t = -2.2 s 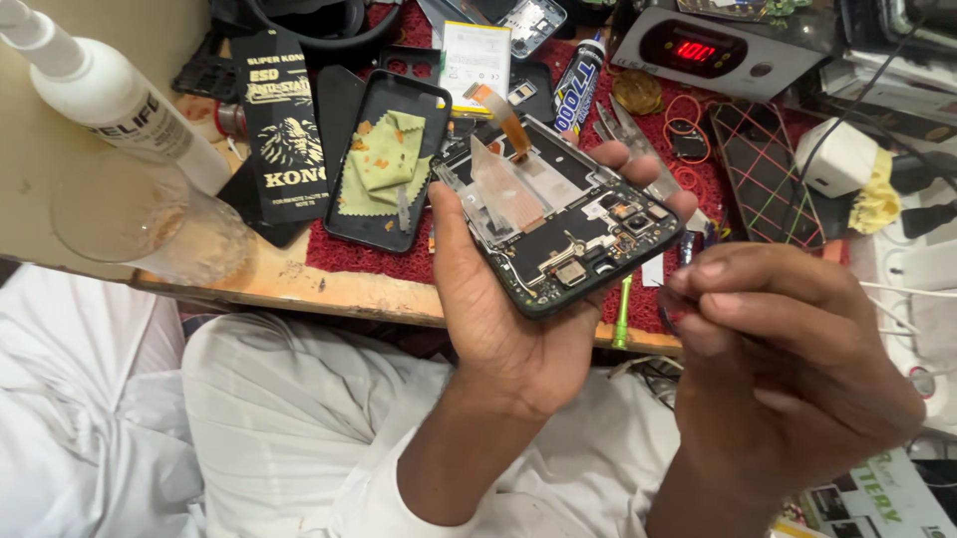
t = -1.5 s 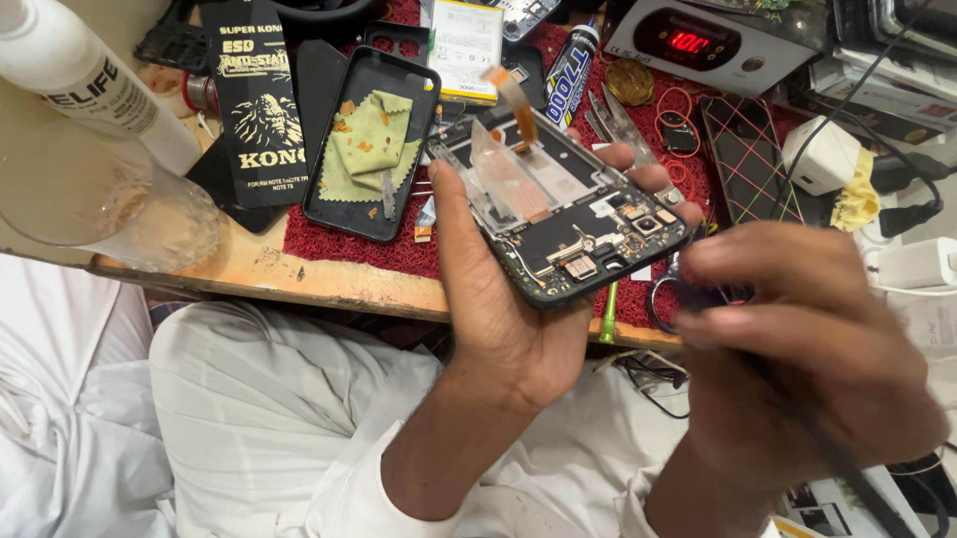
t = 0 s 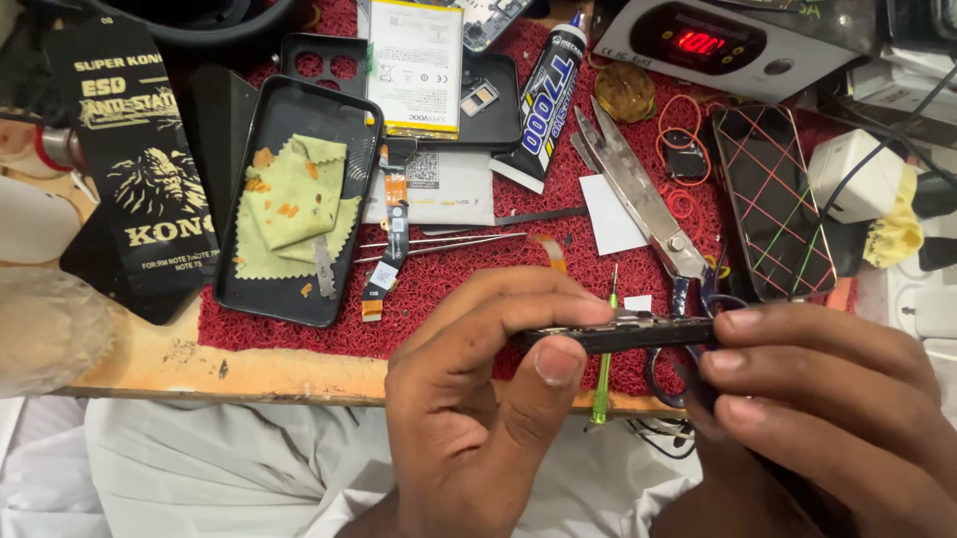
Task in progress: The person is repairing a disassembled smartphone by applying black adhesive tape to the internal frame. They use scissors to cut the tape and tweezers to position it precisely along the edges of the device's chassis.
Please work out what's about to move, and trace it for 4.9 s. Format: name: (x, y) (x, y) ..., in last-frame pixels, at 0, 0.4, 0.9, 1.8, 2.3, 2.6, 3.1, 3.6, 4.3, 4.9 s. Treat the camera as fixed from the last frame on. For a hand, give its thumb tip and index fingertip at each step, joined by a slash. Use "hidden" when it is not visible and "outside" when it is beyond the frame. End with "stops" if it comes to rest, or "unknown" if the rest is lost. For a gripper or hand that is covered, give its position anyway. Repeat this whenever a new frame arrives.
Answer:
disassembled smartphone chassis: (616, 332) (641, 315) (653, 303) (662, 304) (666, 309) (665, 311) (668, 323) (668, 322) (650, 387) (584, 414)
black adhesive tape strip: (792, 481) (852, 467) (896, 460) (897, 454) (881, 458) (879, 462) (893, 444) (901, 435) outside outside
left hand: (587, 337)/(593, 315) (610, 325)/(621, 300) (618, 311)/(638, 302) (615, 305)/(648, 299) (620, 308)/(650, 297) (623, 310)/(650, 309) (622, 319)/(654, 312) (626, 319)/(656, 313) (617, 413)/(630, 376) outside/(611, 476)
right hand: (687, 414)/(749, 391) (713, 354)/(767, 363) (732, 346)/(785, 361) (740, 335)/(786, 354) (742, 333)/(779, 352) (727, 325)/(766, 340) (742, 340)/(770, 357) (747, 354)/(776, 369) (698, 428)/(749, 438) outside

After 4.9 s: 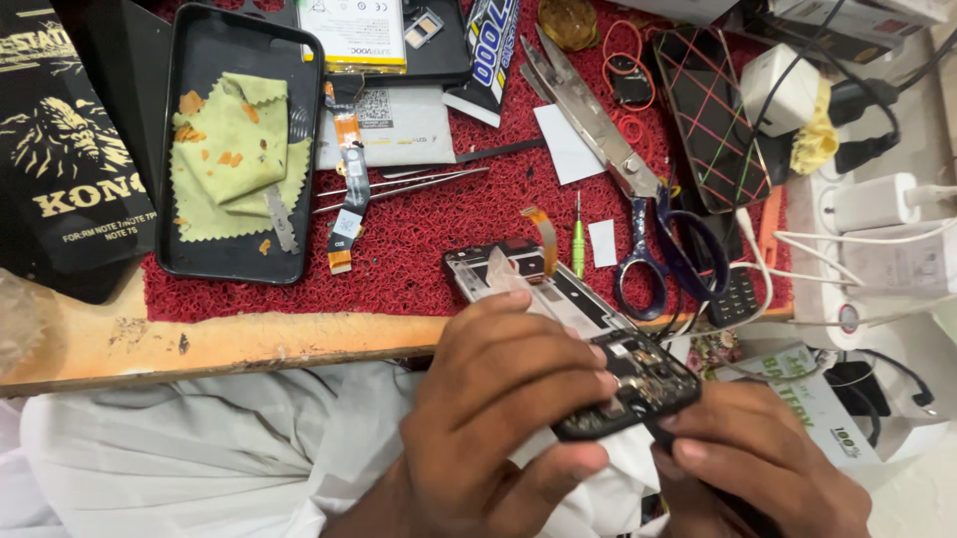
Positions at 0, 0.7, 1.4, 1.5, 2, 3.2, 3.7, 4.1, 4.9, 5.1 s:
disassembled smartphone chassis: (568, 329) (558, 356) (571, 318) (572, 317) (572, 301) (511, 307) (482, 282) (483, 288) (476, 293) (473, 292)
black adhesive tape strip: (661, 436) (644, 488) (727, 476) (730, 457) (707, 455) (597, 515) (576, 486) (566, 481) (541, 440) (540, 440)
left hand: (613, 459)/(599, 379) (613, 528)/(597, 437) (603, 416)/(589, 362) (597, 400)/(589, 351) (590, 371)/(583, 333) (385, 283)/(540, 234) (354, 271)/(512, 210) (348, 280)/(491, 198) (336, 296)/(472, 202) (336, 298)/(477, 202)
right hand: (646, 443)/(694, 441) (629, 511)/(656, 492) (643, 406)/(677, 403) (647, 393)/(678, 386) (629, 382)/(663, 367) (622, 401)/(625, 315) (561, 434)/(546, 425) (557, 435)/(548, 431) stops

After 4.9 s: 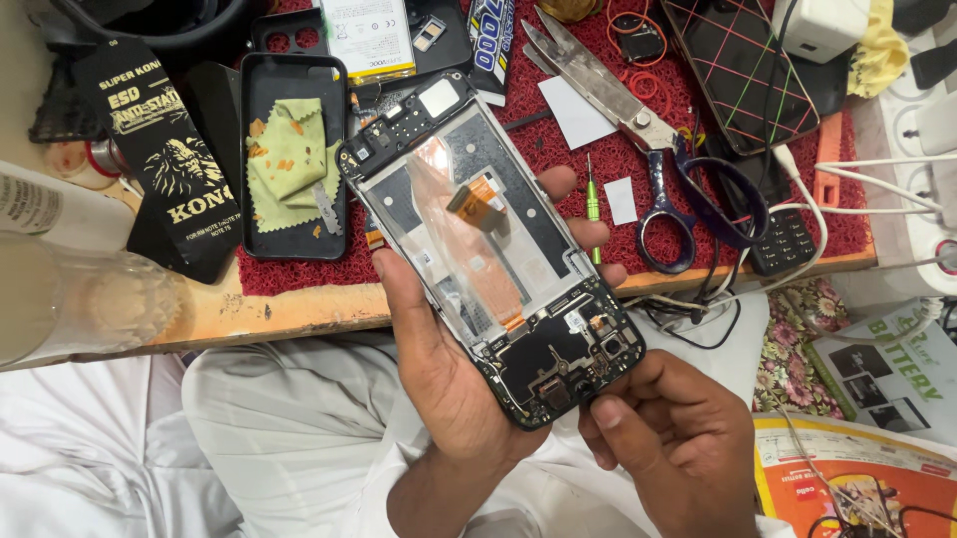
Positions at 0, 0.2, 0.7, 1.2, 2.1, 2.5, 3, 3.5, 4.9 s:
disassembled smartphone chassis: (490, 251) (488, 251) (472, 250) (480, 252) (469, 249) (435, 235) (436, 239) (446, 250) (434, 235)
black adhesive tape strip: (589, 403) (588, 404) (585, 406) (610, 462) (597, 448) (603, 413) (605, 416) (593, 391) (579, 393)
left hand: (369, 260)/(480, 169) (369, 262)/(483, 168) (350, 273)/(475, 175) (353, 262)/(476, 169) (340, 254)/(460, 160) (315, 264)/(420, 159) (310, 263)/(429, 160) (303, 272)/(472, 180) (309, 265)/(423, 157)
right hand: (603, 403)/(603, 404) (602, 404)/(599, 400) (597, 413)/(594, 418) (595, 408)/(589, 423) (587, 413)/(581, 391) (570, 388)/(598, 354) (568, 380)/(596, 361) (588, 400)/(614, 392) (586, 392)/(616, 351)

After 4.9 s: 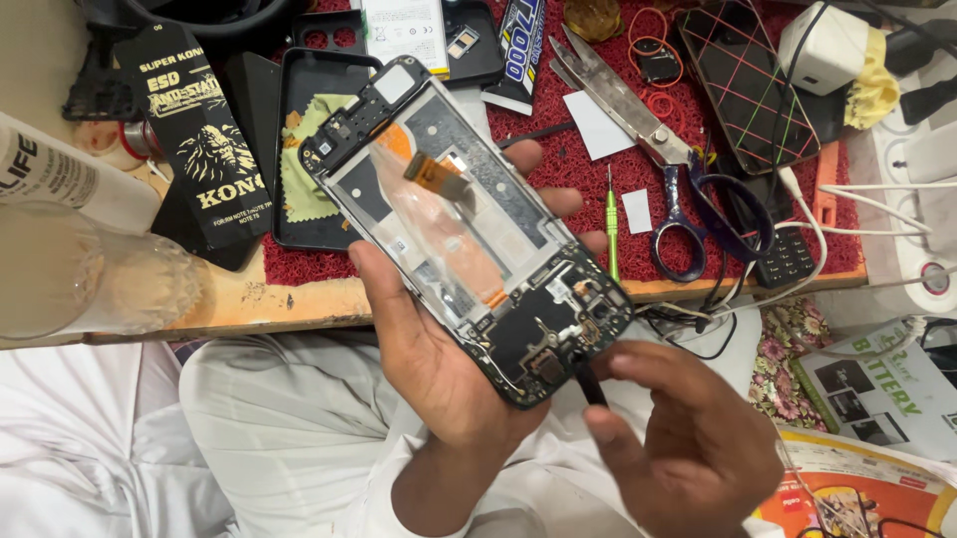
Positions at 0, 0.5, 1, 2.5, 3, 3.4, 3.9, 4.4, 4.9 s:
disassembled smartphone chassis: (465, 233) (434, 226) (408, 215) (366, 238) (374, 240) (364, 243) (356, 247) (346, 241) (328, 249)
black adhesive tape strip: (594, 393) (582, 418) (551, 395) (520, 422) (522, 424) (519, 417) (515, 415) (523, 407) (529, 404)
metal tweezers: hidden (495, 156) (495, 156) (614, 330) (605, 353) (601, 361) (603, 371) (594, 379) (585, 391)
left hand: (343, 255)/(458, 158) (325, 236)/(407, 135) (302, 228)/(377, 129) (268, 278)/(358, 185) (274, 284)/(364, 185) (268, 290)/(360, 188) (255, 294)/(350, 191) (252, 304)/(345, 192) (227, 316)/(297, 199)
right hand: (600, 393)/(631, 353) (680, 222)/(666, 204) (555, 136)/(547, 116) (679, 349)/(651, 324) (662, 364)/(637, 344) (665, 377)/(635, 351) (665, 403)/(619, 357) (677, 436)/(611, 374) (651, 448)/(605, 374)

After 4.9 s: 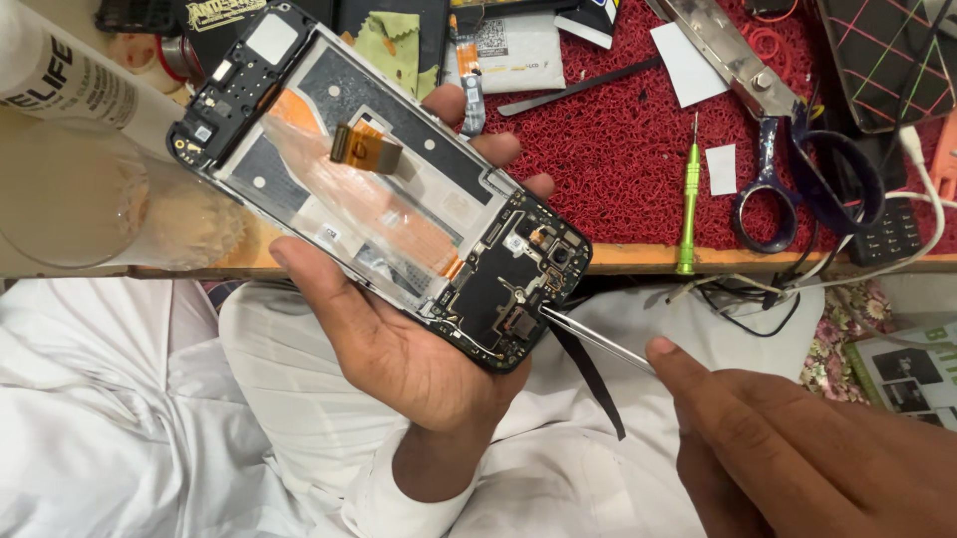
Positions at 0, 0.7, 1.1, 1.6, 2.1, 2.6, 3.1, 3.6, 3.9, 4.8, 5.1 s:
disassembled smartphone chassis: (381, 191) (376, 190) (378, 181) (372, 176) (435, 174) (471, 161) (434, 183) (428, 184) (429, 185) (420, 183) (411, 184)
black adhesive tape strip: (589, 374) (578, 377) (576, 370) (574, 362) (586, 386) (602, 402) (595, 384) (593, 385) (593, 381) (591, 380) (622, 355)
metal tweezers: (646, 363) (632, 363) (629, 356) (626, 351) (824, 255) (858, 265) (790, 318) (790, 353) (790, 357) (787, 361) (783, 354)
left hand: (276, 258)/(349, 134) (274, 267)/(351, 142) (277, 264)/(358, 137) (277, 260)/(359, 130) (309, 204)/(415, 109) (344, 175)/(479, 92) (324, 232)/(471, 116) (312, 242)/(478, 124) (318, 247)/(477, 125) (307, 247)/(475, 119) (305, 252)/(482, 128)
right hand: (703, 426)/(665, 347) (688, 441)/(648, 376) (689, 433)/(646, 365) (682, 413)/(641, 333) (777, 320)/(796, 252) outside/(945, 254) (805, 324)/(832, 300) (791, 361)/(831, 335) (790, 366)/(828, 342) (779, 371)/(823, 354) (771, 356)/(813, 348)

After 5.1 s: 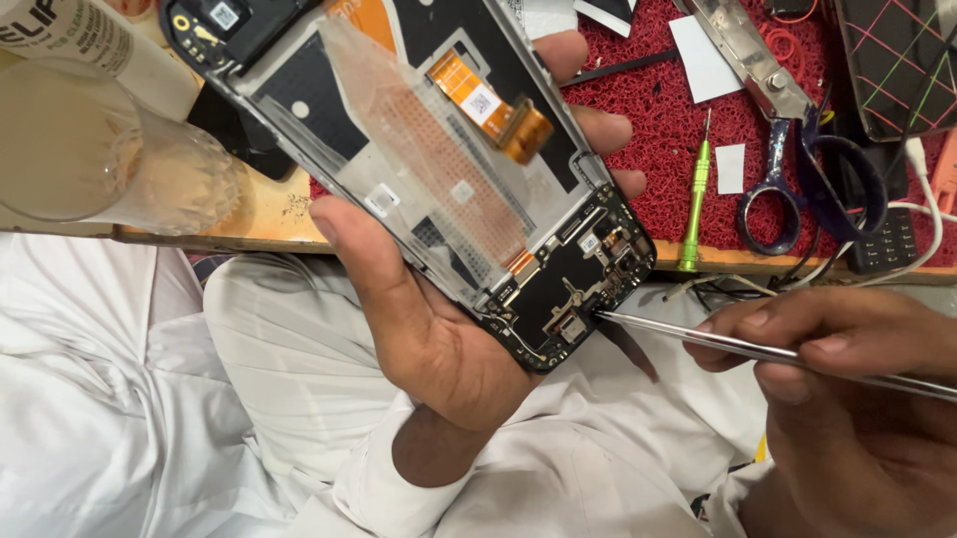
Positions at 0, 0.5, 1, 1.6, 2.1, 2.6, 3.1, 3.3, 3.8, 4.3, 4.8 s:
disassembled smartphone chassis: (422, 157) (431, 157) (465, 158) (481, 159) (487, 165) (507, 172) (529, 163) (526, 160) (524, 170) (531, 175) (547, 174)
black adhesive tape strip: (628, 345) (624, 345) (618, 340) (630, 364) (627, 362) (630, 358) (634, 368) (646, 381) (630, 370) stops
metal tweezers: (781, 356) (782, 358) (782, 344) (789, 357) (785, 397) (791, 390) (792, 347) (794, 359) (794, 375) (793, 388) (794, 375)
left hand: (307, 221)/(497, 105) (312, 212)/(499, 100) (337, 201)/(502, 94) (344, 185)/(517, 96) (339, 200)/(531, 96) (359, 194)/(579, 106) (398, 158)/(590, 106) (394, 144)/(583, 87) (395, 171)/(601, 139) (397, 167)/(605, 114) (411, 158)/(614, 122)
right hand: (768, 357)/(813, 350) (760, 354)/(815, 364) (786, 337)/(826, 347) (791, 365)/(839, 336) (776, 396)/(842, 371) (778, 390)/(839, 366) (799, 348)/(836, 331) (801, 367)/(846, 341) (791, 367)/(835, 347) (784, 390)/(842, 384) (778, 367)/(837, 362)

